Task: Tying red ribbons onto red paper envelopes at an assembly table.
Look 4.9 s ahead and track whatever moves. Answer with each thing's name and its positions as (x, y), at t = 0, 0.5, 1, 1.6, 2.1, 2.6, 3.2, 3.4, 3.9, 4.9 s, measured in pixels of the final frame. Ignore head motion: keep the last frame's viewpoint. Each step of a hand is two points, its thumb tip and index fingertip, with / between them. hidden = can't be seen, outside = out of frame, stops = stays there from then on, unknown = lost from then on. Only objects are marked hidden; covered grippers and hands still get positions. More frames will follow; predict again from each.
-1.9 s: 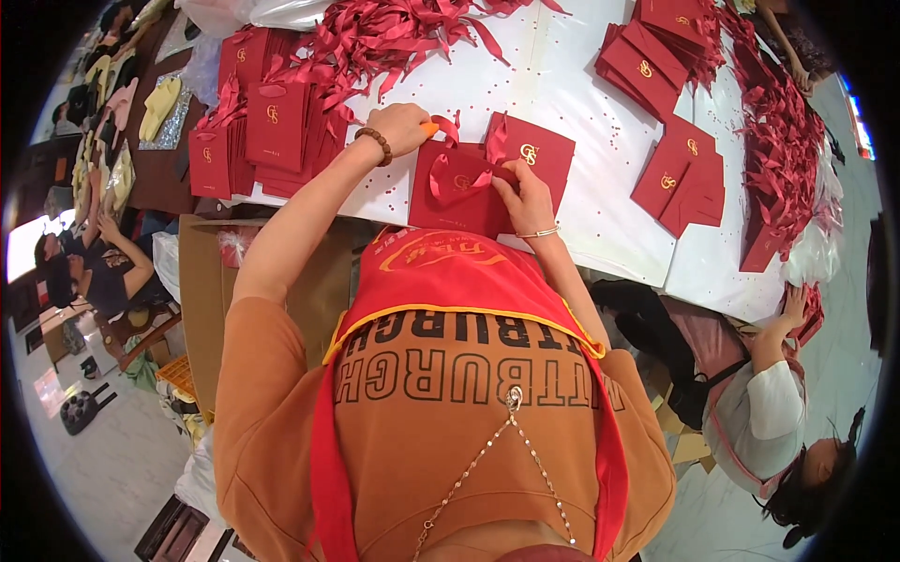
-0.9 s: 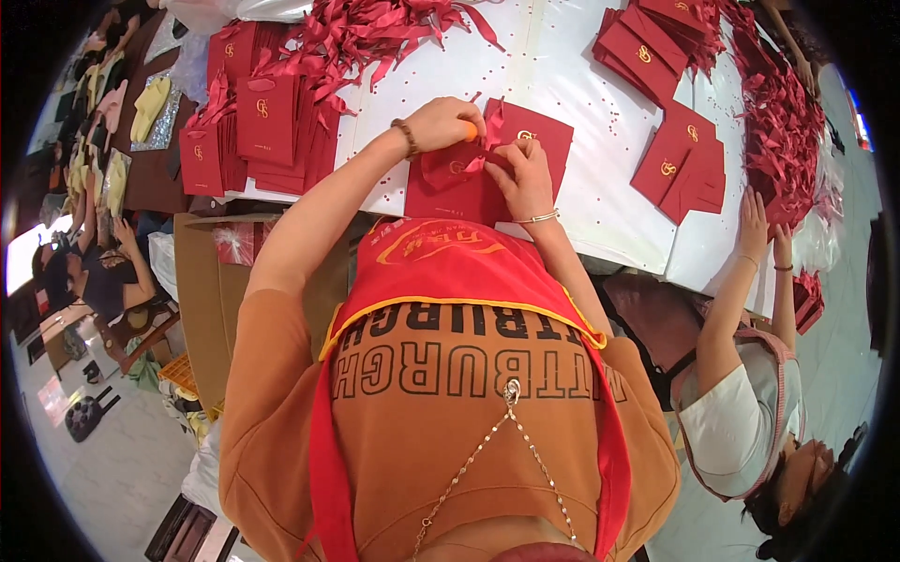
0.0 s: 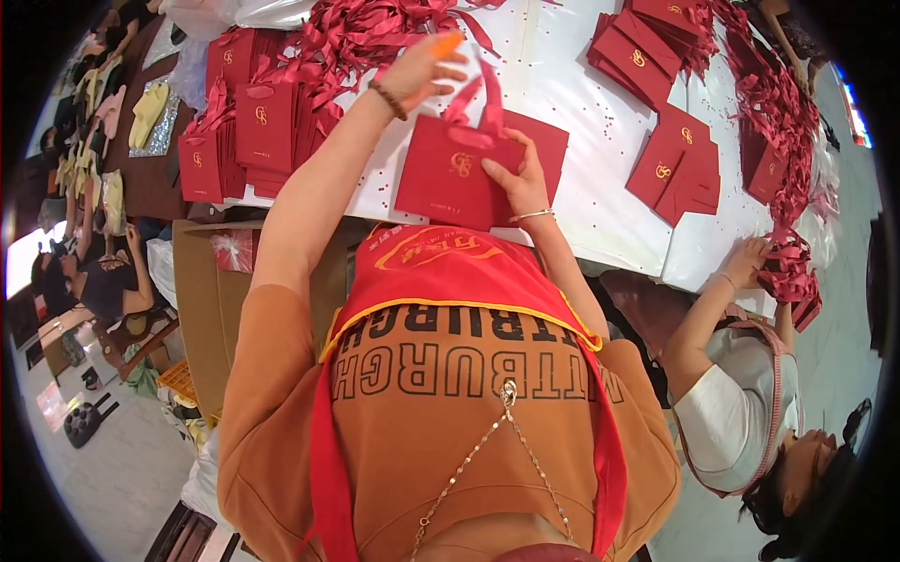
red paper gift bag with gold logo: (454, 173) (463, 151) (257, 116) stops
red paper gift bag with gold logo: (541, 152) (541, 152) (541, 152) (512, 156) (512, 157) (513, 154) (494, 173) (480, 182) (477, 195) (478, 195)
red satin ribbon: hidden hidden hidden hidden (437, 141) (462, 167) (355, 166) (403, 175) (369, 176) (374, 173)
left hand: (453, 47)/(455, 46) (442, 145)/(445, 118) (233, 119)/(217, 86) (367, 50)/(356, 27) (413, 159)/(400, 158) (455, 155)/(455, 147) (343, 87)/(349, 73) (421, 139)/(430, 129) (450, 153)/(450, 149) (455, 152)/(455, 148)
right hand: (484, 163)/(504, 130) (511, 125)/(521, 115) (488, 129)/(495, 114) (527, 135)/(529, 126) (534, 149)/(535, 141) (529, 142)/(530, 133) (487, 150)/(504, 125) (468, 166)/(479, 140) (468, 161)/(471, 144) (469, 161)/(465, 142)

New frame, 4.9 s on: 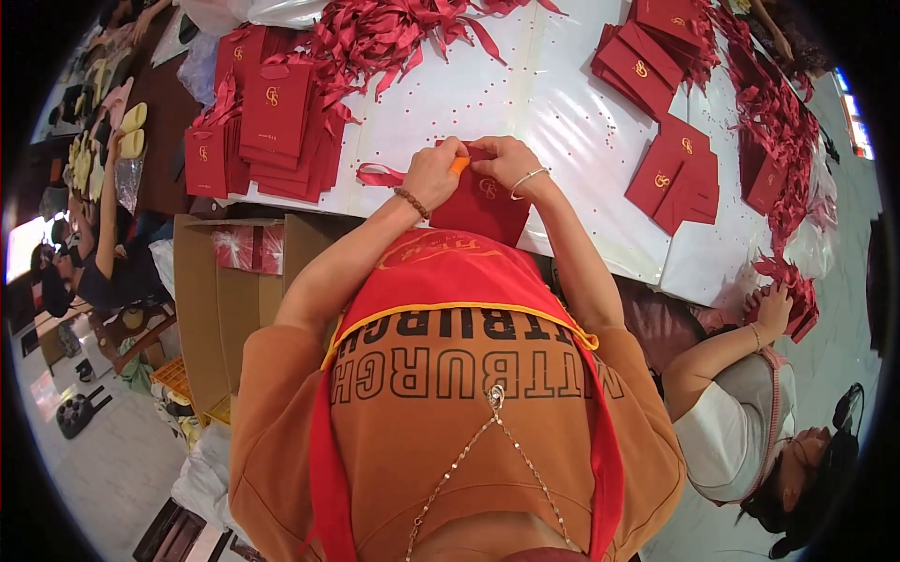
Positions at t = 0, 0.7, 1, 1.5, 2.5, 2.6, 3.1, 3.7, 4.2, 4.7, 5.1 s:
red satin ribbon: (380, 174) (381, 175) (381, 175) (405, 143) (401, 147) (402, 147) (402, 145) (430, 174) (441, 164) (408, 130) (410, 162)
left hand: (460, 157)/(460, 153) (462, 158)/(462, 156) (461, 161)/(464, 152) (472, 161)/(472, 152) (462, 161)/(465, 154) (464, 160)/(464, 153) (466, 164)/(466, 146) (475, 162)/(471, 164) (432, 179)/(442, 139) (320, 124)/(366, 102) (387, 105)/(387, 106)
right hand: (474, 166)/(471, 147) (474, 165)/(471, 148) (474, 166)/(471, 153) (481, 163)/(479, 156) (476, 169)/(475, 150) (476, 168)/(474, 149) (475, 167)/(476, 154) (474, 177)/(481, 170) (485, 162)/(490, 149) (469, 160)/(475, 147) (462, 163)/(467, 146)

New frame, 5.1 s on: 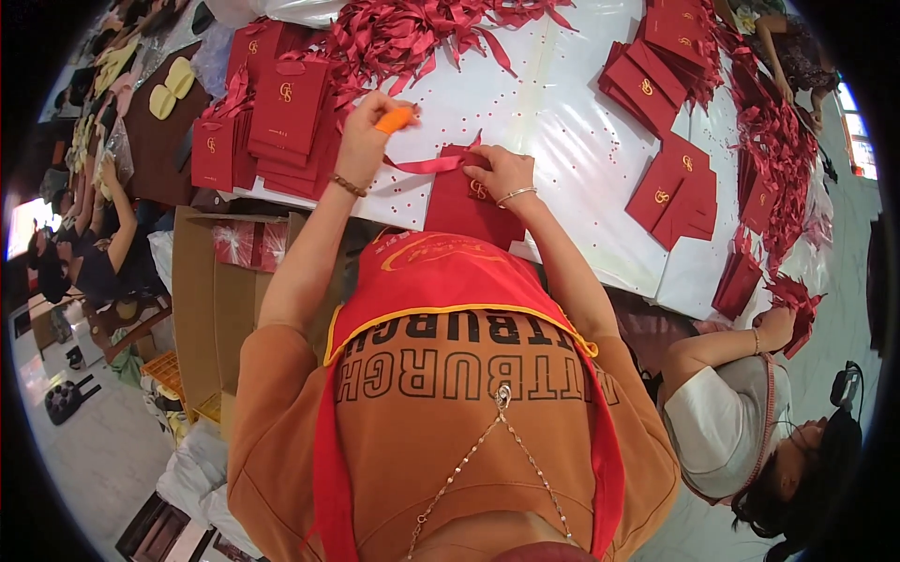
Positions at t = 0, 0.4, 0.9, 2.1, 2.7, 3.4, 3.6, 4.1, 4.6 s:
red paper gift bag with gold logo: (470, 201) (469, 200) (474, 204) (475, 199) (471, 199) (469, 202) (467, 202) (465, 201) (462, 179)
red satin ribbon: (419, 166) (432, 182) (433, 178) (433, 178) (430, 181) (449, 211) (461, 195) (493, 167) (506, 115)
left hand: (400, 108)/(401, 109) (471, 152)/(480, 150) (488, 172)/(489, 171) (493, 175)/(495, 168) (496, 173)/(503, 154) (493, 167)/(490, 170) (497, 148)/(490, 150) (501, 107)/(501, 114) (489, 162)/(515, 160)
right hand: (468, 171)/(473, 154) (499, 175)/(507, 161) (513, 187)/(521, 172) (505, 182)/(507, 169) (504, 183)/(508, 171) (501, 188)/(505, 178) (501, 190)/(506, 179) (496, 193)/(500, 181) (520, 176)/(526, 156)

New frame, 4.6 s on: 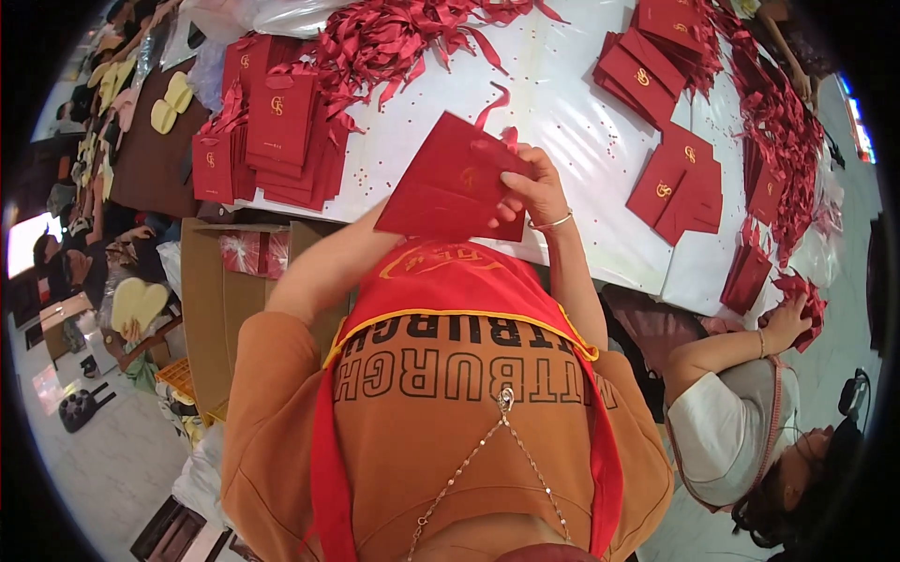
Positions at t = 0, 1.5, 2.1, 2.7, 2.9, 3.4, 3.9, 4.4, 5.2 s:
red paper gift bag with gold logo: (453, 183) (474, 195) (481, 199) (479, 202) (477, 201) (478, 204) (477, 205) (472, 204) (466, 207)
red satin ribbon: (494, 115) (461, 137) (467, 133) (468, 136) (465, 135) (462, 136) (459, 137) (465, 138) (487, 150)
red satin ribbon: hidden (391, 168) (391, 164) (389, 168) (387, 168) (387, 170) (380, 171) (379, 161) (406, 207)
left hand: (477, 164)/(505, 161) (375, 145)/(369, 139) (456, 162)/(460, 159) (457, 156)/(458, 153) (455, 158)/(455, 154) (454, 164)/(454, 156) (458, 174)/(462, 160) (458, 165)/(450, 153) (448, 162)/(445, 166)
right hand: (511, 177)/(518, 156) (473, 174)/(464, 157) (478, 162)/(482, 149) (471, 172)/(473, 155) (470, 172)/(470, 154) (470, 172)/(470, 154) (469, 172)/(466, 159) (462, 172)/(463, 161) (467, 180)/(467, 172)

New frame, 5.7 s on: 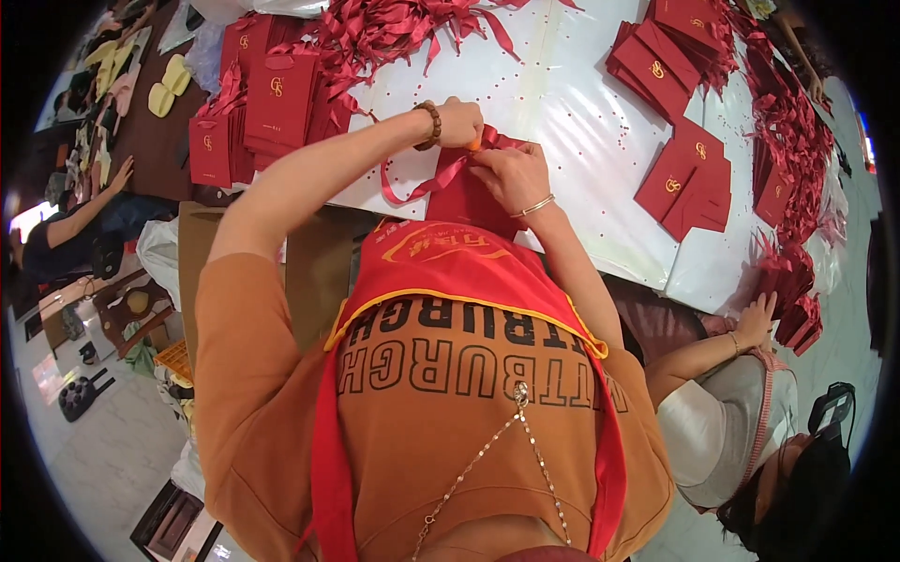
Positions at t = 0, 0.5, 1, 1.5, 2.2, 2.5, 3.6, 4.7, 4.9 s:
red paper gift bag with gold logo: (472, 192) (472, 192) (482, 189) (483, 187) (488, 185) (496, 181) (475, 190) stops
red satin ribbon: (499, 138) (497, 138) (486, 120) (505, 135) (521, 134) (538, 137) (476, 128) stops
red satin ribbon: (419, 190) (426, 181) (422, 174) (434, 156) (410, 128) (401, 119) (425, 165) stops
left hand: (467, 153)/(464, 151) (473, 126)/(468, 129) (385, 128)/(372, 121) (379, 111)/(384, 100) (358, 84)/(357, 71) (331, 100)/(337, 84) (482, 156)/(484, 151) (484, 165)/(491, 152) (484, 164)/(492, 151)
right hand: (478, 168)/(478, 163) (475, 169)/(472, 160) (485, 155)/(492, 131) (487, 154)/(506, 118) (514, 171)/(528, 153) (528, 171)/(543, 156) (495, 166)/(501, 149) (500, 169)/(504, 156) (501, 169)/(505, 154)

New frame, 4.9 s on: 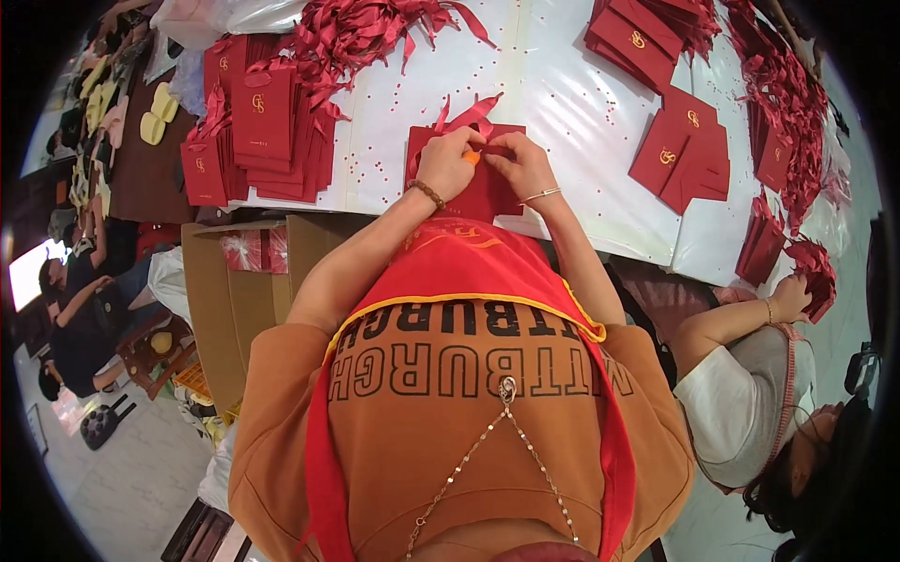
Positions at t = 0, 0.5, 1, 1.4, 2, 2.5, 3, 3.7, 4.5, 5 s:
red paper gift bag with gold logo: (464, 180) (461, 181) (460, 181) (453, 184) (452, 180) (450, 184) (449, 170) (447, 174) (445, 162) (281, 106)
red satin ribbon: (461, 119) (461, 119) (462, 118) (472, 125) (470, 127) (477, 139) (467, 106) (468, 125) (443, 92) hidden
red satin ribbon: (415, 166) (414, 167) (415, 167) (437, 188) (431, 168) (443, 179) (449, 128) (439, 129) (453, 124) hidden
left hand: (472, 155)/(479, 141) (471, 150)/(480, 140) (475, 151)/(478, 140) (469, 134)/(457, 133) (449, 92)/(445, 93) (481, 122)/(462, 125) (434, 56)/(438, 63) (436, 88)/(430, 88) (409, 136)/(390, 114) (249, 95)/(240, 88)
right hand: (490, 158)/(492, 143) (486, 157)/(488, 144) (487, 159)/(489, 147) (483, 166)/(480, 154) (483, 165)/(484, 155) (484, 165)/(484, 151) (476, 165)/(495, 122) (472, 167)/(488, 120) (480, 122)/(487, 106) (476, 133)/(475, 122)

